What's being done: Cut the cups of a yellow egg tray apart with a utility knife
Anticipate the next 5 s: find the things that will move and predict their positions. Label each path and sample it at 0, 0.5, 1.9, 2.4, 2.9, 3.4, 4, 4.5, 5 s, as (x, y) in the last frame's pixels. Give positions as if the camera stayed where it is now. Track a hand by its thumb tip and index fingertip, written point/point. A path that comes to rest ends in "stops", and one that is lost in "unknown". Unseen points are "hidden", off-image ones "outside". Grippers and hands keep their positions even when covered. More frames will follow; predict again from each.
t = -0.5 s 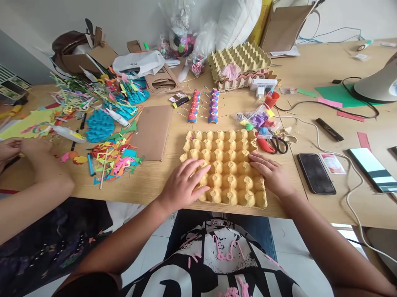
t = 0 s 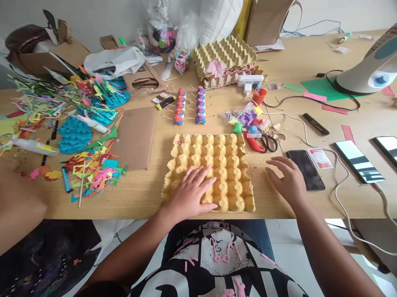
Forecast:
yellow egg tray: (210, 172) (209, 170) (213, 170) (218, 169) (216, 168) (215, 167) (226, 164) stops
bunch of small coloured clay bags: (247, 119) (247, 119) (247, 119) (247, 119) (247, 119) (247, 119) (249, 115) (243, 111) (237, 105)
small pink scrap: (179, 143) (179, 143) (174, 139) (220, 154) hidden hidden hidden hidden hidden
left hand: (216, 205)/(216, 178) (215, 204)/(216, 179) (170, 139)/(168, 142) (209, 153)/(208, 156) (202, 153)/(204, 144) (200, 157)/(205, 148) (237, 122)/(239, 108) (252, 124)/(256, 118) (237, 114)/(243, 110)
right hand: (267, 168)/(264, 162) (253, 166)/(254, 164) (248, 138)/(245, 140) (239, 149)/(237, 143) (274, 130)/(272, 129) (262, 138)/(263, 133) (250, 140)/(249, 133) (247, 143)/(245, 136) (248, 141)/(247, 136)

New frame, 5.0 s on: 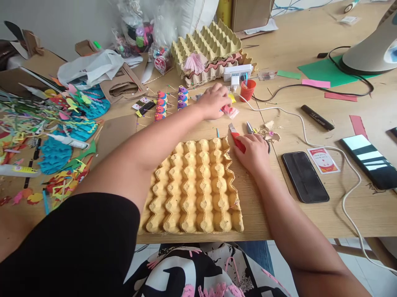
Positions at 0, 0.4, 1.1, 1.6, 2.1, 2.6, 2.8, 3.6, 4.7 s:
yellow egg tray: (195, 184) (195, 184) (195, 184) (195, 184) (189, 185) (179, 189) (180, 186) (192, 178) (179, 186)
red utility knife: (238, 141) (238, 141) (238, 141) (237, 142) (239, 131) (238, 131) (237, 130) (235, 130) (250, 131)
small blue stick: (218, 132) (217, 133) (244, 78) (244, 82) (244, 82) hidden hidden hidden hidden
left hand: (222, 114)/(229, 108) (215, 131)/(214, 131) (252, 65)/(246, 71) (225, 128)/(229, 121) (161, 198)/(167, 181) (166, 180)/(174, 168) (165, 171)/(166, 163) (172, 149)/(177, 137) (135, 162)/(130, 158)
right hand: (235, 145)/(234, 139) (235, 146)/(234, 137) (235, 146)/(234, 137) (238, 145)/(234, 135) (245, 136)/(243, 124) (241, 136)/(243, 121) (241, 137)/(243, 122) (240, 138)/(241, 125) (242, 131)/(245, 121)

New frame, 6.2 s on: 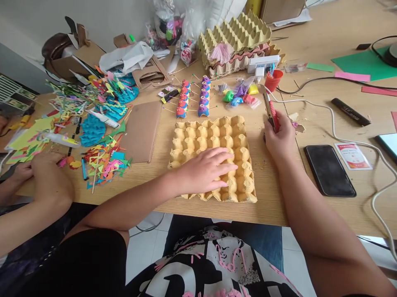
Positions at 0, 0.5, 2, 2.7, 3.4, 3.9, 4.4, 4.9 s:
red utility knife: (272, 115) (272, 114) (274, 116) (235, 139) (224, 142) (228, 140) stops
left hand: (225, 182)/(234, 167) (233, 197)/(249, 180) (213, 176)/(219, 149) (210, 153)/(214, 134) (211, 155)/(216, 131) (217, 144)/(220, 124) stops
right hand: (264, 121)/(268, 110) (264, 123)/(267, 112) (266, 126)/(272, 119) (234, 149)/(235, 133) (223, 148)/(226, 137) (228, 147)/(231, 136) stops

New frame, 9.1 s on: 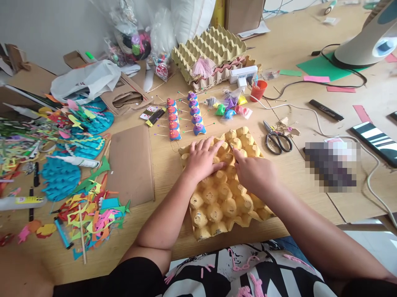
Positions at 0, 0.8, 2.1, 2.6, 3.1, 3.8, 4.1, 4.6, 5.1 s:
red utility knife: (234, 153) (236, 156) (235, 155) (236, 158) (238, 161) (238, 162) (238, 160) (239, 162) (238, 156)
right hand: (239, 166)/(237, 150) (241, 167)/(240, 151) (244, 167)/(237, 149) (248, 173)/(238, 153) (248, 176)/(238, 154) (249, 178)/(238, 154) (249, 175)/(238, 153) (253, 181)/(240, 157) (246, 171)/(241, 152)

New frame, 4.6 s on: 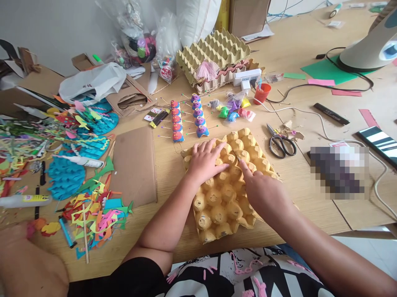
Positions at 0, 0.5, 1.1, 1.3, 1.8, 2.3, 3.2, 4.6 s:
right hand: (256, 184)/(243, 160) (249, 174)/(243, 154) (251, 177)/(241, 155) (251, 179)/(241, 156) (251, 180)/(240, 157) (252, 180)/(242, 156) (249, 175)/(243, 156) (253, 181)/(241, 159)

